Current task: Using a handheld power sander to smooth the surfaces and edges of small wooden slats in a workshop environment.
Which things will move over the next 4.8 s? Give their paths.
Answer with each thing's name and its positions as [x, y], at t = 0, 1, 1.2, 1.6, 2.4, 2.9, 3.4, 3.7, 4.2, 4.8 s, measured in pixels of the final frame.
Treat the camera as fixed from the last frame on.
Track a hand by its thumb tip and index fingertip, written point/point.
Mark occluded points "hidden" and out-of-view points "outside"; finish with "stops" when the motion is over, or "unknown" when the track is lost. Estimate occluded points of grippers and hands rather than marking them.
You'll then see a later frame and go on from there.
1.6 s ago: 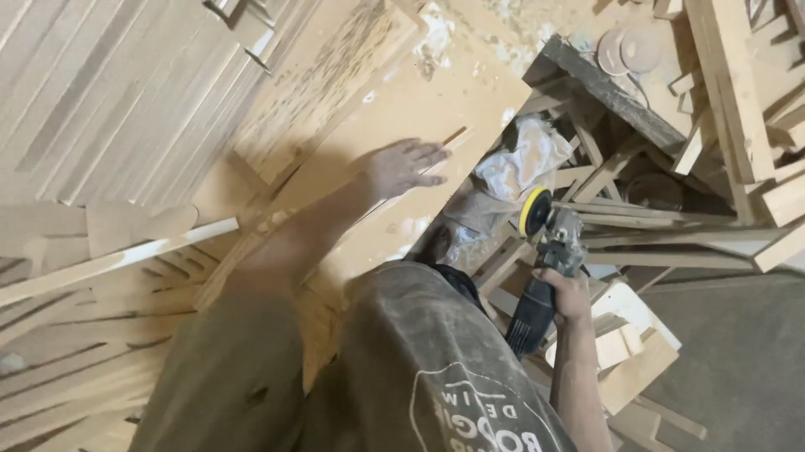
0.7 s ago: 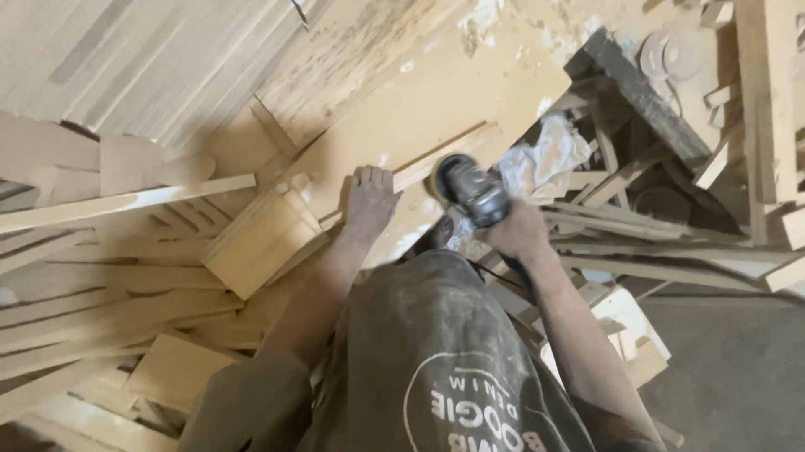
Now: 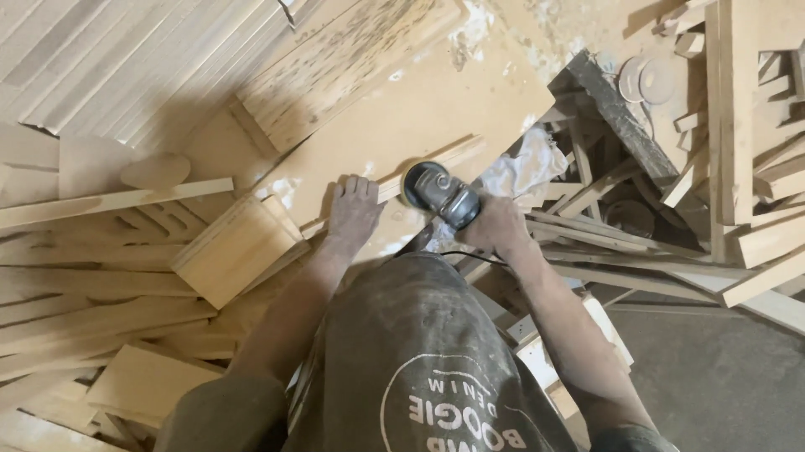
power sander with yellow disc: [458, 206] [540, 269] [536, 272] [528, 270] [461, 192] [494, 165] [527, 154] [467, 185] [557, 221] [577, 298]
shorter wooden slat: [387, 191] [401, 182] [398, 187] [396, 167] [390, 173] [392, 169] [396, 169] [391, 172] [405, 160] [445, 141]
longer wooden slat: [392, 185] [410, 176] [406, 179] [400, 159] [394, 162] [396, 158] [397, 158] [396, 159] [401, 155] [455, 153]
left hand: [386, 205]/[371, 192] [400, 186]/[389, 177] [399, 207]/[399, 187] [384, 185]/[382, 165] [378, 191]/[370, 178] [377, 191]/[369, 175] [376, 192]/[367, 176] [376, 192]/[367, 175] [393, 174]/[387, 149] [441, 141]/[435, 123]
right hand: [449, 230]/[465, 210] [528, 266]/[530, 262] [525, 274]/[529, 268] [514, 273]/[520, 265] [450, 225]/[468, 198] [482, 202]/[502, 177] [516, 187]/[532, 174] [461, 217]/[478, 195] [544, 204]/[542, 211] [569, 296]/[575, 286]

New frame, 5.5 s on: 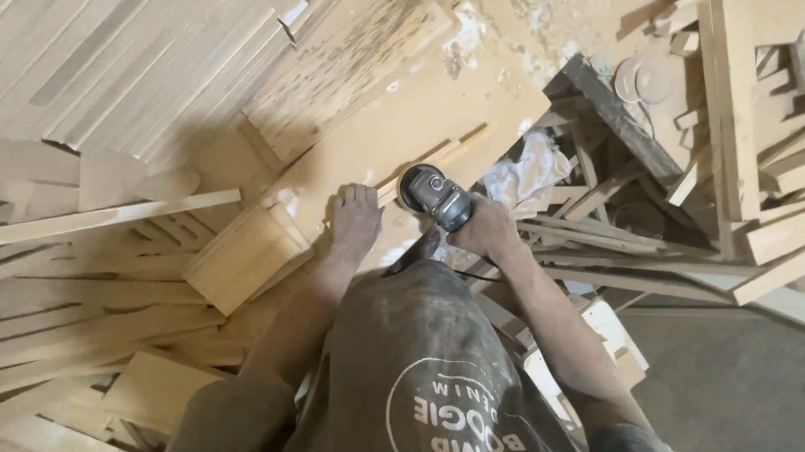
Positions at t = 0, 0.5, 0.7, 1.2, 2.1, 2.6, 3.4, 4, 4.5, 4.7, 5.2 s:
power sander with yellow disc: [448, 207] [455, 202] [508, 171] [548, 190] [554, 274] [562, 308] [551, 302] [549, 302] [519, 312] [503, 311] [475, 294]
shorter wooden slat: [390, 187] [385, 171] [386, 168] [392, 171] [436, 122] [427, 168] [451, 196] [451, 196] [473, 198] stops
longer wooden slat: [410, 181] [416, 177] [414, 177] [414, 177] [429, 107] [445, 115] [441, 121] [394, 38] [422, 140] stops
left hand: [383, 212]/[369, 197] [384, 212]/[372, 197] [385, 213]/[373, 199] [385, 210]/[367, 187] [424, 151]/[403, 135] [393, 155]/[402, 164] [434, 169]/[414, 145] [419, 92]/[386, 67] [437, 236]/[442, 211] [431, 203]/[427, 199] [427, 195]/[424, 195]
right hand: [444, 239]/[462, 213] [449, 233]/[468, 214] [497, 202]/[520, 188] [518, 192]/[536, 186] [550, 266]/[555, 264] [557, 301]/[561, 294] [546, 296]/[550, 293] [547, 297]/[552, 287] [518, 309]/[520, 300] [502, 310]/[505, 297] [474, 297]/[473, 278]

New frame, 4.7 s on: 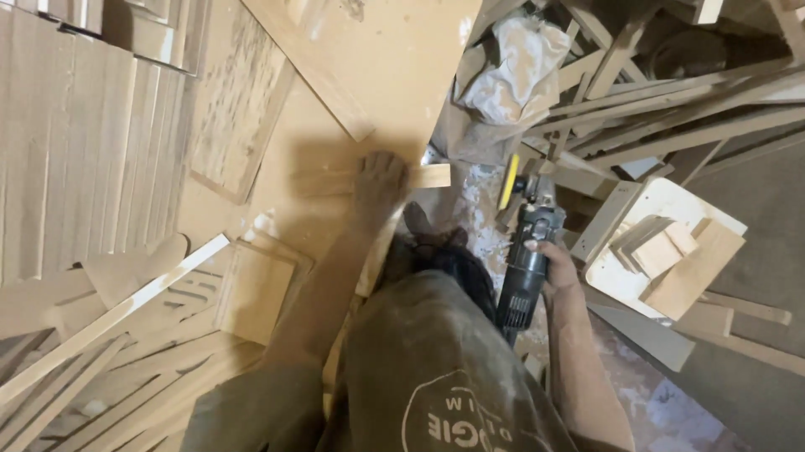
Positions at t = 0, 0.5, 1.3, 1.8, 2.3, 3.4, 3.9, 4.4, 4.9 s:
power sander with yellow disc: [530, 245] [497, 236] [505, 247] [517, 228] [523, 222] [518, 220] [546, 211] [526, 277] [500, 254]
shorter wooden slat: [371, 180] [368, 183] [349, 184] [332, 207] [322, 203] [312, 211] [312, 213] [356, 255] [333, 262]
left hand: [406, 166]/[400, 164] [398, 160]/[395, 161] [400, 161]/[396, 167] [413, 181]/[403, 182] [416, 183]/[404, 183] [414, 183]/[402, 183] [415, 181]/[402, 179] [402, 210]/[400, 208] [406, 215]/[402, 208]
right hand: [526, 245]/[527, 229] [495, 241]/[490, 220] [503, 249]/[496, 237] [511, 242]/[498, 222] [518, 232]/[503, 215] [507, 235]/[502, 220] [539, 248]/[530, 213] [521, 281]/[514, 260] [489, 262]/[490, 254]

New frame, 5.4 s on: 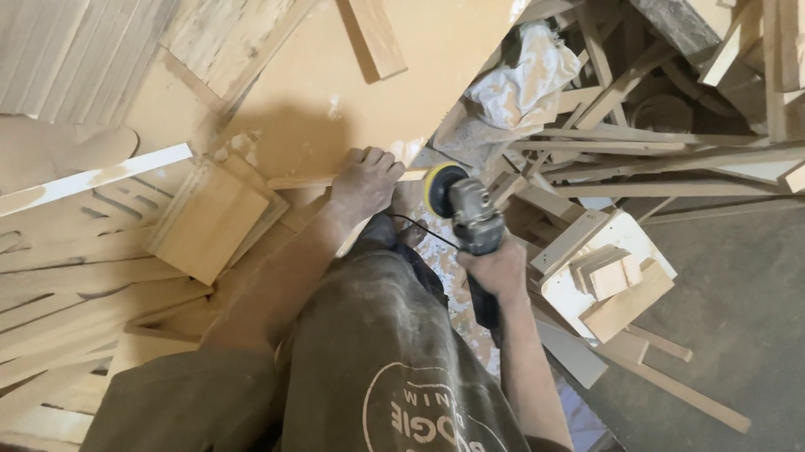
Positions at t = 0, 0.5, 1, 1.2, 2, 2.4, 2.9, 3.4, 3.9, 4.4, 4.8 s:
power sander with yellow disc: [478, 236] [493, 254] [497, 250] [508, 261] [419, 201] [467, 185] [494, 179] [507, 191] [519, 176] [530, 274] [543, 275]
shorter wooden slat: [352, 178] [357, 174] [352, 178] [351, 175] [383, 159] [383, 160] [387, 160] [388, 158] [393, 157] [388, 156] [384, 174]
left hand: [395, 180]/[394, 173] [395, 178]/[406, 153] [379, 166]/[362, 128] [365, 189]/[356, 154] [334, 144]/[327, 107] [336, 147]/[332, 110] [340, 145]/[334, 109] [338, 142]/[334, 110] [340, 144]/[333, 110] [407, 172]/[402, 137] [391, 158]/[378, 166]
right hand: [456, 250]/[477, 242] [485, 259]/[485, 238] [477, 257]/[496, 250] [492, 261]/[502, 250] [417, 231]/[441, 201] [454, 220]/[478, 187] [479, 209]/[502, 185] [498, 216]/[518, 200] [513, 205]/[529, 182] [528, 265]/[527, 251] [540, 272]/[539, 256]

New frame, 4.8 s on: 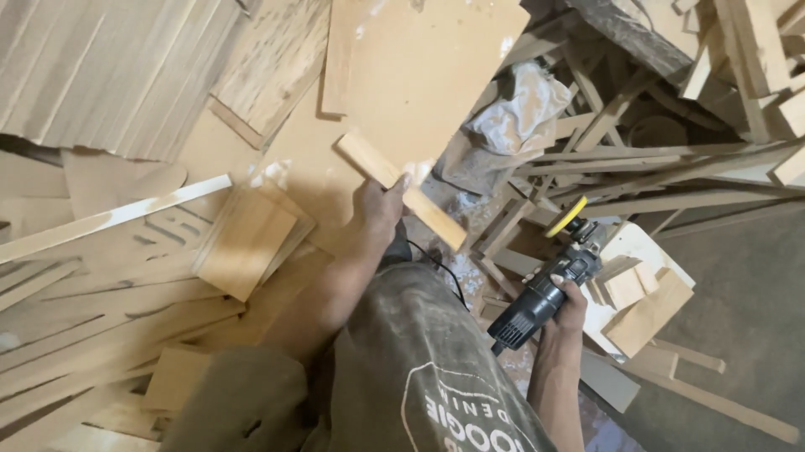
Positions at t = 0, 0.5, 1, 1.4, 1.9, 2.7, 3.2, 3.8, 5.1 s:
power sander with yellow disc: [557, 276] [527, 253] [443, 209] [486, 186] [487, 183] [529, 235] [514, 241] [448, 206] [553, 261]
shorter wooden slat: [401, 190] [386, 171] [391, 174] [395, 177] [396, 177] [387, 173] [397, 170] stops
left hand: [407, 175]/[395, 184] [355, 179]/[386, 190] [353, 162]/[346, 164] [358, 164]/[350, 166] [356, 164]/[349, 164] [382, 192]/[370, 175] [389, 162]/[377, 163] [357, 152]/[348, 150] [411, 171]/[396, 157]
right hand: [553, 272]/[552, 259] [515, 257]/[522, 244] [433, 236]/[456, 213] [486, 208]/[500, 191] [477, 209]/[492, 188] [515, 235]/[524, 232] [496, 249]/[511, 244] [441, 238]/[461, 206] [530, 257]/[546, 254]

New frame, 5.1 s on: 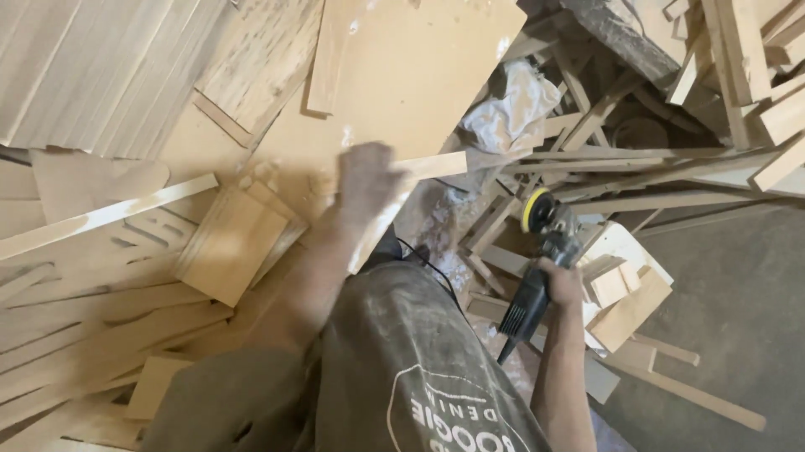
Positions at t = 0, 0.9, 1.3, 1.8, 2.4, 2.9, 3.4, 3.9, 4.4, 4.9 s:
power sander with yellow disc: [545, 264] [504, 243] [441, 209] [438, 214] [525, 256] [531, 236] [521, 254] [531, 266] [522, 262] [532, 265]
shorter wooden slat: [390, 173] [391, 178] [392, 179] [391, 179] [383, 176] [267, 229] [218, 257] stops
longer wooden slat: [331, 50] [331, 50] [331, 50] [331, 50] [331, 50] [331, 50] [320, 24] [402, 153] [404, 167] [383, 159]
left hand: [406, 173]/[390, 158] [375, 188]/[368, 205] [359, 153]/[349, 161] [360, 155]/[349, 161] [407, 181]/[382, 157] [290, 227]/[260, 225] [350, 83]/[310, 68] [358, 191]/[346, 164] [363, 187]/[354, 161] [338, 174]/[332, 156]
right hand: [523, 260]/[537, 256] [485, 258]/[504, 246] [435, 239]/[454, 212] [440, 243]/[454, 219] [510, 252]/[516, 251] [528, 234]/[530, 233] [515, 254]/[520, 251] [522, 261]/[530, 260] [511, 257]/[517, 256] [522, 263]/[528, 260]

